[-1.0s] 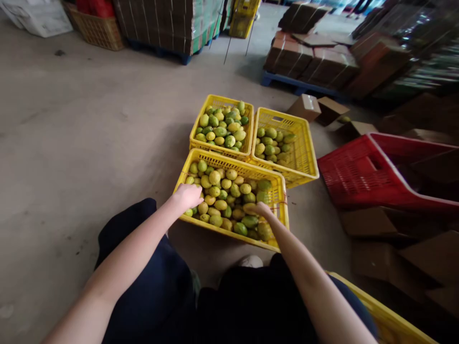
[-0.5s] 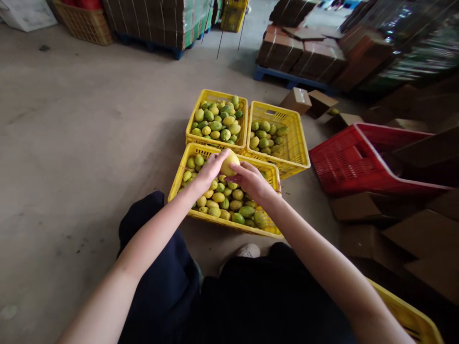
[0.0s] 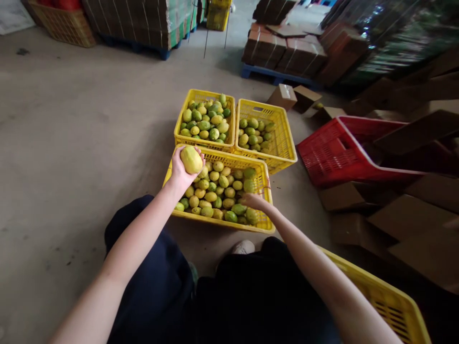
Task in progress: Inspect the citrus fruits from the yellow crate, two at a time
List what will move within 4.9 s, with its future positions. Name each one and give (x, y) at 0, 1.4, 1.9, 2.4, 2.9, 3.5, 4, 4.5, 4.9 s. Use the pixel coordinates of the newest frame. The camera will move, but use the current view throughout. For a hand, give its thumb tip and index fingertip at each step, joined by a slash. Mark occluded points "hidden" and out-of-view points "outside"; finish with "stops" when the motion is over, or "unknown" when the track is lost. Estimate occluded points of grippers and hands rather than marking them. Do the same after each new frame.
yellow citrus fruit: (191, 159) (215, 177) (221, 175) (212, 171) (217, 170) (217, 170) (213, 169) stops
bumpy pale green citrus fruit: hidden (234, 183) (239, 179) (236, 179) (241, 185) (246, 183) (242, 183) stops
left hand: (185, 145)/(194, 147) (212, 160)/(227, 167) (217, 157)/(230, 166) (209, 158)/(213, 160) (213, 155)/(224, 158) (216, 154)/(225, 158) (211, 152)/(221, 157) stops
right hand: (238, 196)/(240, 195) (222, 193)/(235, 170) (230, 189)/(241, 167) (233, 177)/(235, 175) (249, 166)/(237, 172) (255, 164)/(242, 170) (235, 185)/(237, 171) (241, 179)/(238, 171) (248, 175)/(242, 171)

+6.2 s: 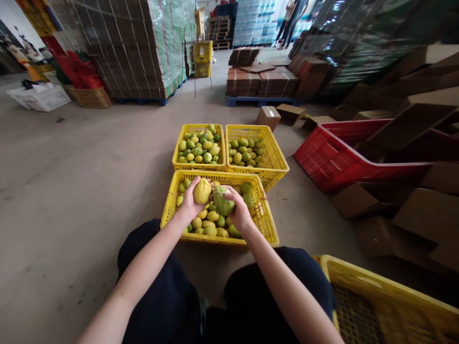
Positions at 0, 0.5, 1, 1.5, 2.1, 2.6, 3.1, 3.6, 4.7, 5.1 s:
yellow citrus fruit: (202, 191) (201, 191) (204, 188) (201, 181) (205, 180) (207, 183) (208, 184) (208, 184) (200, 189) (203, 186)
bumpy pale green citrus fruit: (223, 201) (222, 200) (230, 190) (230, 191) (235, 185) (230, 187) (229, 188) (227, 189) (237, 193) (230, 188)
left hand: (200, 177)/(207, 180) (199, 176)/(207, 179) (196, 175)/(208, 179) (196, 173)/(206, 176) (215, 187)/(204, 171) (217, 193)/(210, 175) (217, 193)/(211, 176) (216, 192)/(211, 175) (195, 176)/(203, 174) (194, 175)/(202, 167)
right hand: (225, 195)/(221, 190) (227, 190)/(222, 189) (232, 184)/(232, 181) (235, 180)/(232, 182) (223, 190)/(233, 180) (220, 194)/(230, 180) (220, 195)/(227, 180) (218, 196)/(224, 181) (243, 184)/(235, 178) (242, 179)/(236, 171)

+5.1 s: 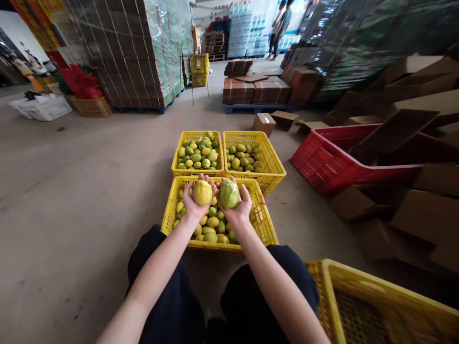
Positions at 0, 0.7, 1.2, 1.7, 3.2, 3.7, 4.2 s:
yellow citrus fruit: (202, 192) (203, 192) (204, 196) (202, 205) (202, 192) stops
bumpy pale green citrus fruit: (229, 194) (228, 194) (231, 197) (233, 207) (229, 196) (229, 197) (228, 202)
left hand: (194, 181)/(201, 174) (198, 182)/(201, 177) (200, 181)/(202, 183) (198, 180)/(202, 194) (196, 185)/(202, 177) (197, 183)/(201, 179) (199, 183)/(202, 181)
right hand: (240, 185)/(234, 177) (234, 185)/(233, 178) (236, 185)/(233, 181) (237, 186)/(231, 196) (233, 184)/(227, 179) (235, 184)/(229, 180) (231, 191)/(227, 185)

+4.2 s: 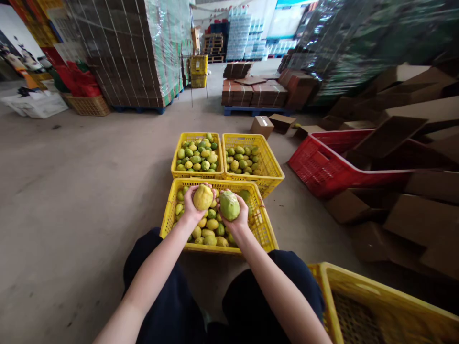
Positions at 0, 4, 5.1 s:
yellow-green citrus fruit: hidden (186, 235) (250, 209)
left hand: (200, 186)/(204, 184) (191, 237)/(188, 232) (195, 233)/(189, 224)
right hand: (232, 194)/(229, 188) (254, 199)/(255, 195) (250, 191)/(246, 199)

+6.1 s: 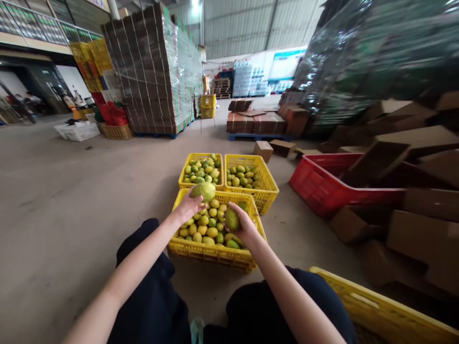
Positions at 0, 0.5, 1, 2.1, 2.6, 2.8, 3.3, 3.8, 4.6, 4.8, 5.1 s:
yellow-green citrus fruit: (232, 219) (228, 213) (230, 205) (230, 206) (230, 213) (227, 216) (225, 209) (223, 204) (207, 198) (202, 201) (197, 199)
large green citrus fruit: (204, 191) (201, 206) (206, 204) (204, 206) (205, 211) (204, 210) (199, 204) (201, 204) (205, 213) (206, 211) (216, 204)
left hand: (204, 197)/(205, 185) (197, 195)/(204, 195) (203, 191)/(209, 196) (204, 195)/(207, 197) (201, 200)/(207, 200) (200, 200)/(206, 200) (195, 195)/(200, 196) (201, 193)/(205, 191) (203, 196)/(211, 195) (199, 191)/(206, 194) (194, 188)/(201, 195)
right hand: (228, 202)/(227, 209) (228, 198)/(223, 203) (232, 194)/(225, 199) (232, 195)/(227, 198) (231, 202)/(226, 204) (229, 204)/(223, 205) (227, 201)/(223, 202) (227, 191)/(218, 195) (196, 221)/(204, 197) (202, 218)/(207, 199) (208, 210)/(216, 194)

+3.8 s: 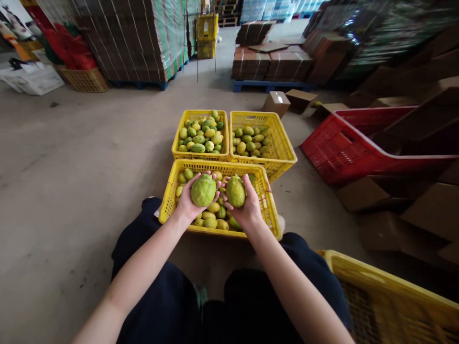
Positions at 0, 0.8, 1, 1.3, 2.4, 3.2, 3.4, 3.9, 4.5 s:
yellow-green citrus fruit: (235, 191) (211, 182) (204, 185) (197, 185) (206, 193) (203, 188) stops
large green citrus fruit: (203, 190) (208, 204) (211, 207) (226, 194) (227, 195) (225, 191) (223, 195) (220, 197) (233, 194)
left hand: (202, 174)/(208, 171) (205, 178)/(217, 176) (199, 171)/(209, 176) (192, 169)/(203, 178) (201, 181)/(216, 188) (197, 175)/(206, 173) (197, 179)/(204, 177) (200, 176)/(203, 177) (203, 176)/(212, 171)
right hand: (243, 172)/(228, 178) (196, 216)/(207, 185) (205, 213)/(213, 192) (214, 201)/(226, 180) (219, 201)/(228, 182) (220, 191)/(222, 182) (221, 185)/(217, 185) (221, 186)/(213, 193) (235, 179)/(231, 181)

